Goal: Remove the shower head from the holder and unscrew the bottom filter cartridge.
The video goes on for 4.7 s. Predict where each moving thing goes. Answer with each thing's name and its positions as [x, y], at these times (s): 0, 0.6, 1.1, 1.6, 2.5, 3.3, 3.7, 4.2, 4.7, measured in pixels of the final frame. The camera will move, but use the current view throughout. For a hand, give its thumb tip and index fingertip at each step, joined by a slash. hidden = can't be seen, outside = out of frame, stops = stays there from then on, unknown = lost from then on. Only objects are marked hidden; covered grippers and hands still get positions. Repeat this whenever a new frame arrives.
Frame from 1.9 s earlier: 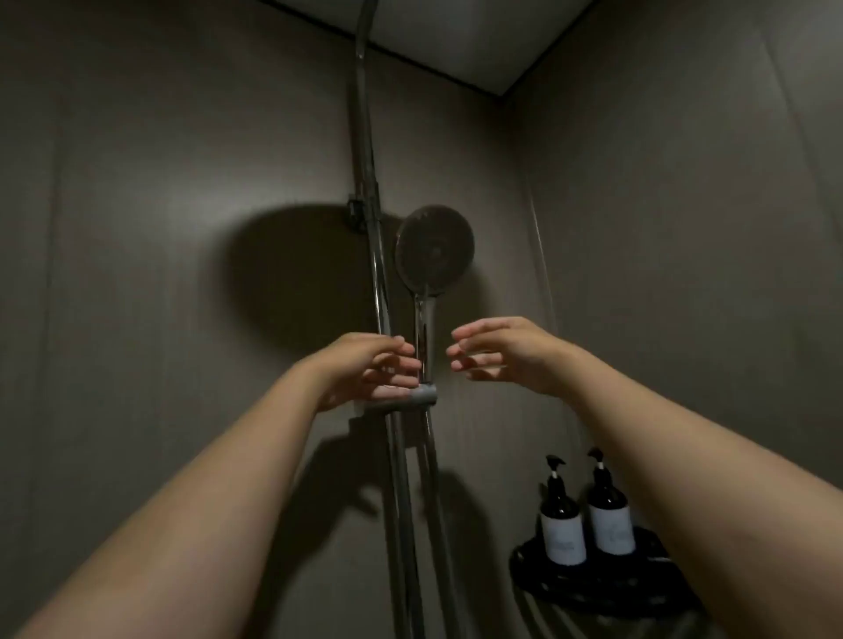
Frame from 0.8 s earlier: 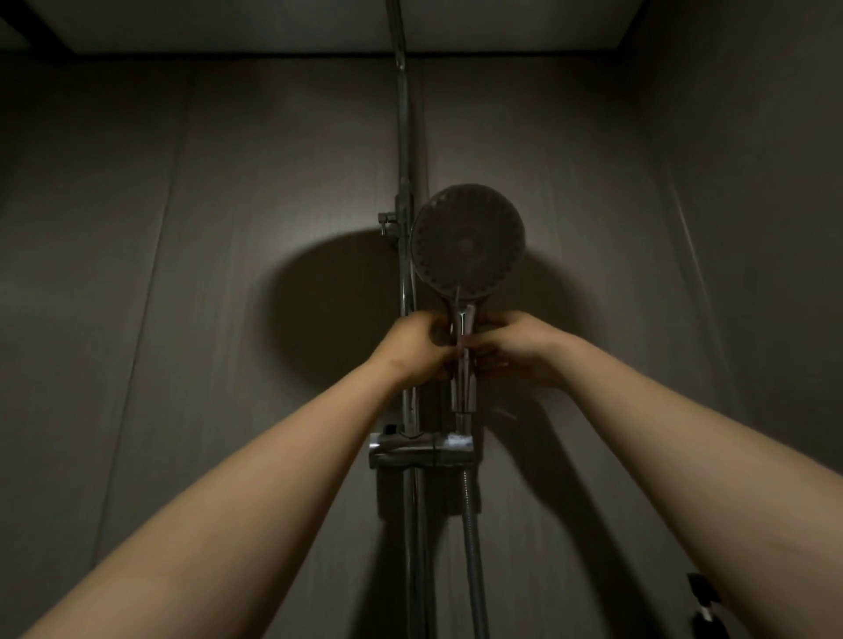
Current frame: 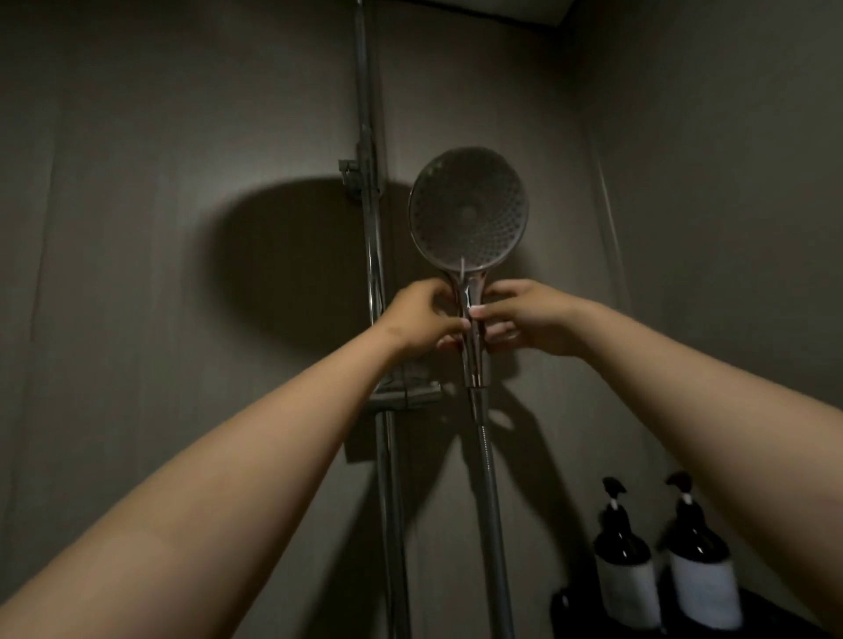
round chrome shower head: [469, 237] [465, 378] [514, 558] outside hidden hidden hidden hidden hidden
flexible metal shower hose: [494, 530] outside outside outside hidden hidden hidden hidden hidden
left hand: [470, 325]/[459, 302] [483, 487]/[482, 453] outside outside unknown
right hand: [468, 315]/[462, 306] [485, 468]/[479, 457] outside outside unknown

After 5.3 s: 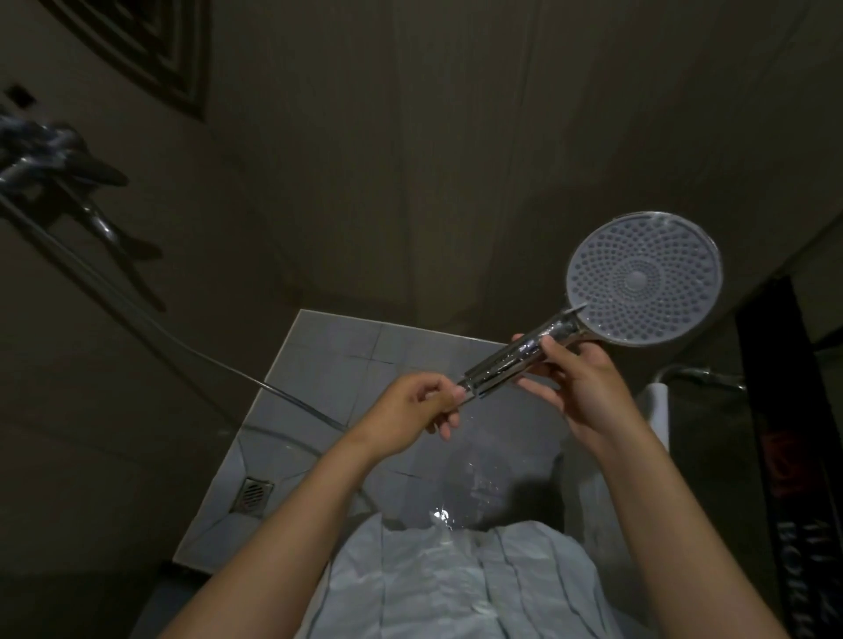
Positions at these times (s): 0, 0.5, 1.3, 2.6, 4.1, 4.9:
round chrome shower head: [616, 294] [629, 296] [631, 298] [630, 297] [639, 297] [639, 294]
flexible metal shower hose: [237, 373] [224, 401] [228, 385] [221, 387] [229, 387] [229, 388]
left hand: [462, 389]/[466, 405] [467, 399]/[450, 396] [464, 401]/[451, 400] [454, 370]/[461, 406] [462, 383]/[449, 389] [455, 364]/[452, 402]
right hand: [540, 338]/[532, 332] [548, 337]/[541, 331] [549, 338]/[541, 331] [548, 335]/[538, 333] [555, 331]/[546, 323] [555, 330]/[543, 324]

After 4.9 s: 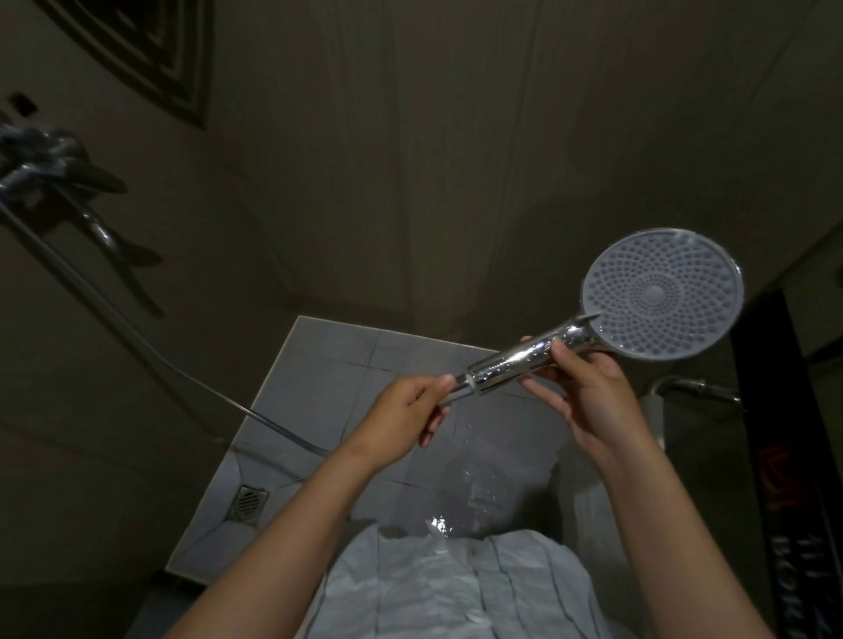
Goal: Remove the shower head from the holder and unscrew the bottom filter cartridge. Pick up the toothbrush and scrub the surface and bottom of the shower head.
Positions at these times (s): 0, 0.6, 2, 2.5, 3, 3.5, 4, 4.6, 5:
round chrome shower head: [634, 307] [637, 310] [632, 311] [675, 307] [675, 299] [642, 268] [562, 279] [456, 122] [299, 28]
flexible metal shower hose: [224, 398] [228, 394] [228, 392] [219, 394] [219, 394] [217, 378] [187, 369] [126, 356] [107, 326]
left hand: [451, 375]/[448, 412] [463, 406]/[445, 390] [470, 410]/[455, 391] [427, 382]/[421, 403] [428, 378]/[428, 396] [424, 348]/[426, 362] [397, 342]/[401, 362] [390, 280]/[381, 265] [326, 257]/[322, 239]
right hand: [550, 341]/[539, 336] [552, 343]/[540, 335] [552, 344]/[543, 339] [588, 333]/[576, 327] [584, 334]/[575, 328] [564, 324]/[556, 319] [503, 332]/[501, 329] [417, 238]/[412, 231] [281, 158]/[274, 130]

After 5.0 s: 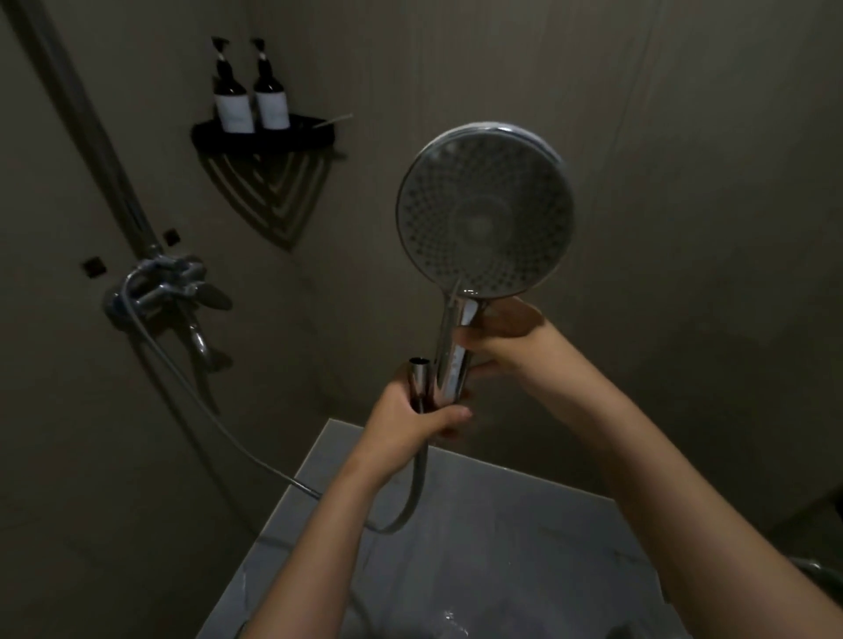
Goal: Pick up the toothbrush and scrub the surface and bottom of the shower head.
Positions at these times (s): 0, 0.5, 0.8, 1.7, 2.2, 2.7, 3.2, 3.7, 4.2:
round chrome shower head: [477, 241] [346, 217] [332, 214] [271, 115] [275, 57] [277, 62] [261, 58] [244, 70] [253, 193]
flexible metal shower hose: [263, 465] [198, 466] [167, 410] [173, 232] [324, 190] [318, 192] [314, 185] [181, 210] [166, 325]
white toothbrush: [332, 120] [332, 120] [332, 120] [332, 120] [331, 118] [328, 123] [337, 118] [350, 140] [397, 255]
left hand: [465, 412]/[452, 389] [387, 347]/[377, 323] [349, 341]/[340, 322] [325, 197]/[326, 192] [323, 135]/[318, 141] [319, 138]/[315, 144] [312, 136]/[309, 138] [306, 158]/[300, 160] [323, 300]/[310, 290]
right hand: [456, 336]/[451, 314] [348, 292]/[339, 281] [333, 304]/[312, 319] [316, 184]/[298, 195] [343, 105]/[345, 110] [340, 104]/[342, 108] [358, 109]/[351, 105] [378, 127]/[373, 125] [436, 254]/[428, 251]

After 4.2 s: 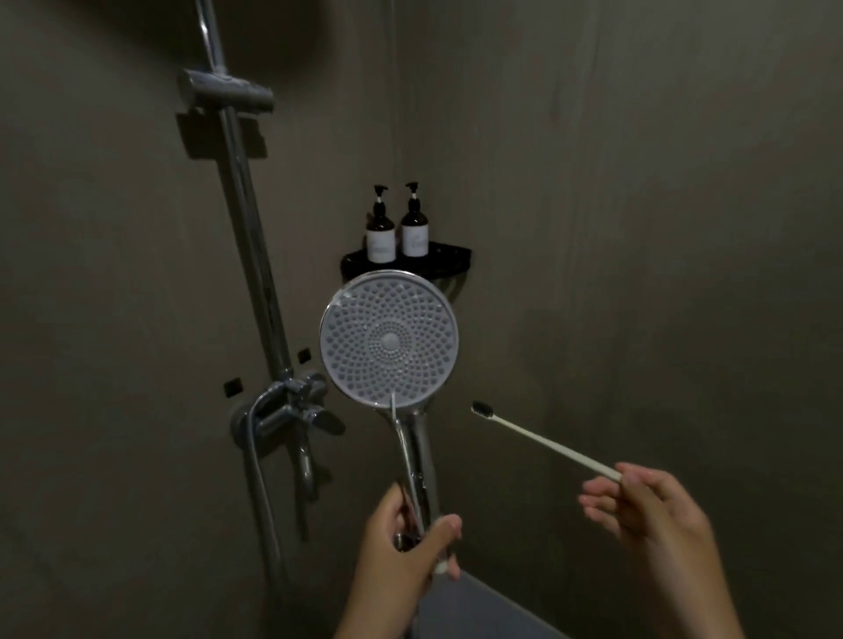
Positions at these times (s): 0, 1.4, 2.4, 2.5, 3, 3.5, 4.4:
round chrome shower head: [394, 365] outside outside outside outside outside outside
flexible metal shower hose: [270, 534] outside outside outside outside outside outside
white toothbrush: [556, 447] hidden outside outside outside outside outside
left hand: [459, 517]/[441, 495] outside unknown

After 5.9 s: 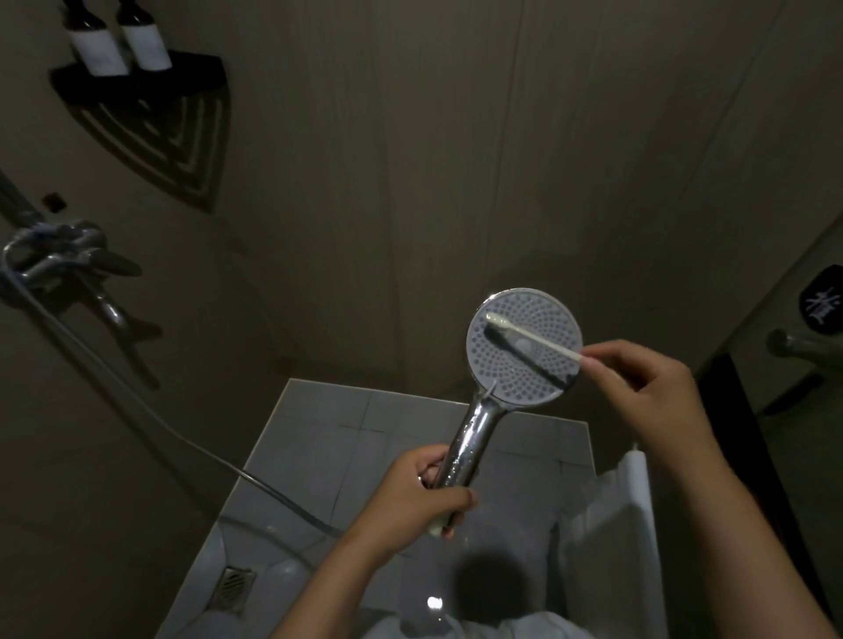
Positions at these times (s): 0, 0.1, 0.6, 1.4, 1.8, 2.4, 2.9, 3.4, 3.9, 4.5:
round chrome shower head: [512, 368] [515, 368] [517, 370] [482, 346] [472, 347] [457, 338] [452, 240] [481, 289] [479, 283] [478, 281]
flexible metal shower hose: [200, 449] [199, 457] [204, 453] [194, 478] [199, 466] [191, 471] [176, 469] [195, 444] [177, 489] [183, 440]
white toothbrush: [541, 340] [554, 332] [562, 322] [547, 332] [528, 346] [547, 339] [517, 276] [509, 301] [590, 289] [532, 302]
left hand: [474, 498]/[468, 479] [476, 498]/[467, 480] [478, 502]/[471, 480] [461, 491]/[459, 463] [458, 498]/[459, 466] [447, 491]/[450, 457] [456, 402]/[452, 375] [483, 457]/[471, 424] [483, 453]/[475, 420] [478, 448]/[471, 412]
right hand: [584, 362]/[573, 357] [592, 353]/[582, 349] [598, 345]/[590, 346] [583, 352]/[579, 356] [570, 371]/[562, 371] [578, 371]/[569, 373] [554, 314]/[544, 317] [548, 340]/[539, 341] [622, 328]/[613, 328] [566, 339]/[560, 342]

